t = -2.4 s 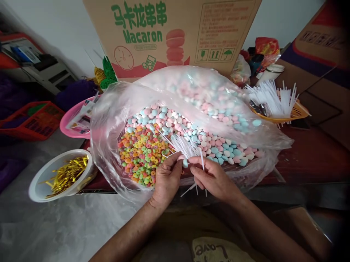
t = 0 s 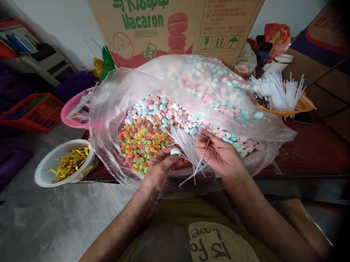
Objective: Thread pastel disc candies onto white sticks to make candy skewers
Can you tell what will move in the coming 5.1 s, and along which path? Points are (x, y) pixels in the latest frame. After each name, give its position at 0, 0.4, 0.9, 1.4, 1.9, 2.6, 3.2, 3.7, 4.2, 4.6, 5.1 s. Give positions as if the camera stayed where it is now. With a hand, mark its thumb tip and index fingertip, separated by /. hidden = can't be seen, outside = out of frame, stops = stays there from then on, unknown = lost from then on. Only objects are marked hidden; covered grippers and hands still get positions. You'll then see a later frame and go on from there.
white skewer stick: (201, 160) (184, 155) (180, 157) (182, 160) (184, 162) (187, 166) (193, 163) (191, 155) (187, 157) (186, 156) (193, 164)
pink and blue disc candy pair: (176, 153) (167, 147) (169, 151) (176, 156) (187, 168) (193, 169) (200, 166) (196, 158) (192, 160) (189, 159) (199, 167)
yellow candy ring: hidden hidden hidden hidden hidden hidden (168, 150) (170, 149) (173, 147) (182, 154) (194, 164)
left hand: (179, 155)/(176, 151) (170, 150)/(167, 147) (173, 153)/(170, 147) (175, 161)/(177, 154) (186, 176)/(192, 164) (168, 159)/(172, 156) (169, 151)/(168, 149) (170, 149)/(166, 148) (174, 148)/(169, 148) (183, 157)/(184, 156) (181, 156)/(182, 157)
right hand: (206, 133)/(205, 133) (189, 156)/(181, 145) (183, 162)/(176, 162) (188, 164)/(182, 162) (193, 170)/(190, 176) (198, 173)/(201, 182) (207, 170)/(211, 179) (202, 163)/(203, 171) (198, 164)/(199, 173) (197, 163)/(197, 171) (202, 170)/(205, 179)

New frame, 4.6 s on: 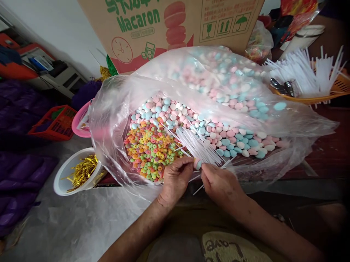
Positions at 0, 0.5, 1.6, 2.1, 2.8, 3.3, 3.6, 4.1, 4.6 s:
white skewer stick: (194, 162) (203, 170) (203, 169) (224, 138) (217, 157) (210, 165) (209, 166) (205, 169) (203, 178)
pink and blue disc candy pair: (198, 164) (210, 173) (207, 171) (225, 136) (215, 146) (212, 166) (211, 167) (203, 167) (200, 172)
yellow candy ring: (190, 160) (204, 170) (200, 167) (205, 157) (213, 139) (206, 162) (206, 163) (199, 163) hidden
orange candy ring: hidden hidden (195, 162) (201, 153) (212, 137) (203, 160) (204, 161) (197, 161) hidden
blue and white disc candy pair: hidden hidden hidden hidden (202, 151) (188, 145) (191, 149) (193, 155) (194, 162)
left hand: (191, 163)/(191, 162) (189, 161)/(190, 162) (195, 167)/(196, 163) (218, 135)/(218, 135) (208, 160)/(203, 148) (193, 148)/(188, 142) (190, 155)/(191, 145) (195, 161)/(197, 153) (192, 147)/(197, 151)
right hand: (207, 169)/(208, 178) (214, 177)/(217, 187) (213, 178)/(212, 185) (227, 141)/(230, 143) (208, 149)/(205, 149) (216, 175)/(219, 187) (216, 175)/(219, 187) (207, 176)/(202, 178) (203, 178)/(206, 192)

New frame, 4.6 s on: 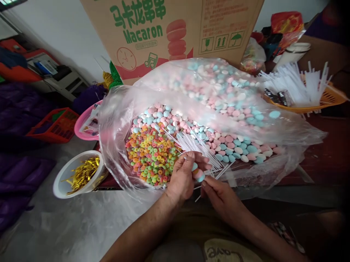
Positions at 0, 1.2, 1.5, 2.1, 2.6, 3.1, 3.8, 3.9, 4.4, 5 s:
white skewer stick: (202, 182) (198, 184) (198, 185) (198, 185) (201, 179) (198, 183) (201, 181) (200, 180) (205, 177) (231, 153)
pink and blue disc candy pair: (200, 176) (200, 184) (199, 185) (199, 186) (202, 179) (199, 183) (201, 181) (201, 180) (204, 176) (230, 152)
blue and white disc candy pair: (194, 167) (190, 179) (188, 180) (188, 179) (194, 172) (188, 176) (190, 174) (190, 173) (199, 166) (225, 146)
green candy ring: hidden hidden hidden (175, 169) (190, 168) (183, 173) (185, 171) (185, 169) (197, 160) (221, 142)
left hand: (192, 152)/(196, 155) (173, 167)/(172, 168) (176, 174)/(172, 168) (175, 170)/(177, 165) (174, 164)/(176, 163) (177, 168)/(174, 167) (179, 167)/(177, 165) (181, 167)/(177, 164) (197, 159)/(199, 160) (218, 156)/(221, 156)
right hand: (202, 183)/(205, 197) (202, 190)/(206, 198) (204, 190)/(208, 200) (206, 192)/(209, 202) (208, 187)/(209, 196) (205, 190)/(205, 197) (208, 188)/(208, 196) (207, 187)/(208, 196) (206, 184)/(209, 195) (231, 158)/(234, 160)

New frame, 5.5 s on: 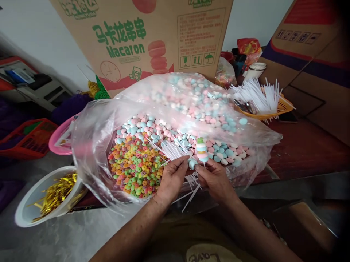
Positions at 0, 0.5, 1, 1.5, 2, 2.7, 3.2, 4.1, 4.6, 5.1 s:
white skewer stick: (203, 160) (199, 184) (197, 185) (193, 186) (189, 185) (189, 181) (185, 175) (266, 123) (286, 153) (291, 161)
pink and blue disc candy pair: (203, 157) (201, 186) (198, 185) (193, 186) (188, 183) (187, 178) (183, 173) (263, 121) (283, 150) (283, 152)
yellow candy ring: hidden (196, 182) (193, 182) (190, 182) (185, 178) hidden hidden hidden hidden hidden
orange candy ring: hidden (195, 180) (192, 180) (189, 181) (184, 177) hidden hidden hidden hidden hidden
blue and white disc candy pair: (201, 148) (192, 177) (189, 177) (186, 177) (183, 174) (182, 170) (179, 166) (257, 115) (278, 144) (277, 146)
green candy ring: (200, 140) (186, 173) (184, 172) (181, 171) (180, 169) (179, 166) hidden hidden hidden hidden
pastel disc candy pair: (192, 164) (173, 159) (174, 162) (177, 165) (178, 165) (178, 162) (175, 159) (250, 109) hidden hidden
left hand: (192, 161)/(192, 158) (176, 162)/(173, 155) (176, 166)/(175, 159) (174, 171)/(179, 162) (175, 172)/(178, 164) (179, 153)/(179, 160) (171, 150)/(176, 151) (190, 163)/(188, 161) (202, 176)/(200, 178) (199, 177)/(197, 180)
right hand: (194, 165)/(196, 166) (205, 194)/(208, 207) (202, 193)/(205, 206) (196, 196)/(199, 208) (191, 192)/(189, 200) (191, 187)/(191, 199) (187, 179)/(187, 188) (264, 134)/(257, 134) (292, 154)/(289, 156) (287, 127)/(284, 126)

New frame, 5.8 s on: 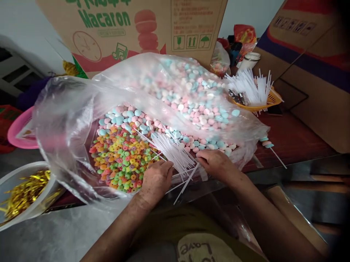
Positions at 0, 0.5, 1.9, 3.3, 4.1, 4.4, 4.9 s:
white skewer stick: (186, 183) (195, 191) (189, 186) (175, 176) (180, 173) stops
blue disc candy pair: hidden hidden (174, 158) (162, 161) (168, 164) (167, 161) (170, 163)
left hand: (171, 170)/(173, 171) (178, 168)/(177, 171) (177, 160)/(175, 156) (168, 165)/(164, 155) (173, 170)/(171, 160) (171, 167)/(167, 158) (170, 171)/(170, 160)
right hand: (202, 157)/(203, 163) (200, 163)/(197, 158) (181, 166)/(175, 165) (173, 179)/(168, 181) (179, 174)/(175, 180) (182, 178)/(176, 178) (184, 177)/(180, 178)

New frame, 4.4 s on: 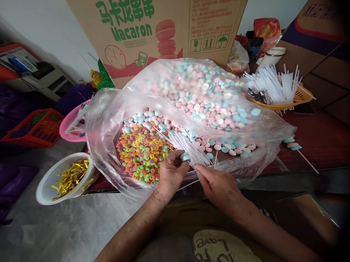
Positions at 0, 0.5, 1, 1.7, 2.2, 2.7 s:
white skewer stick: (196, 170) (197, 170) (199, 175) (211, 185) (208, 186) (205, 178)
blue disc candy pair: (185, 156) (188, 159) (187, 158) (204, 174) (200, 174) (199, 166)
left hand: (190, 162)/(186, 153) (188, 166)/(188, 156) (187, 163)/(189, 155) (204, 188)/(198, 164) (182, 172)/(185, 175) (188, 171)/(184, 163)
right hand: (201, 173)/(194, 172) (201, 173)/(197, 173) (201, 173)/(200, 177) (214, 186)/(213, 192) (209, 187)/(208, 198) (202, 176)/(205, 185)

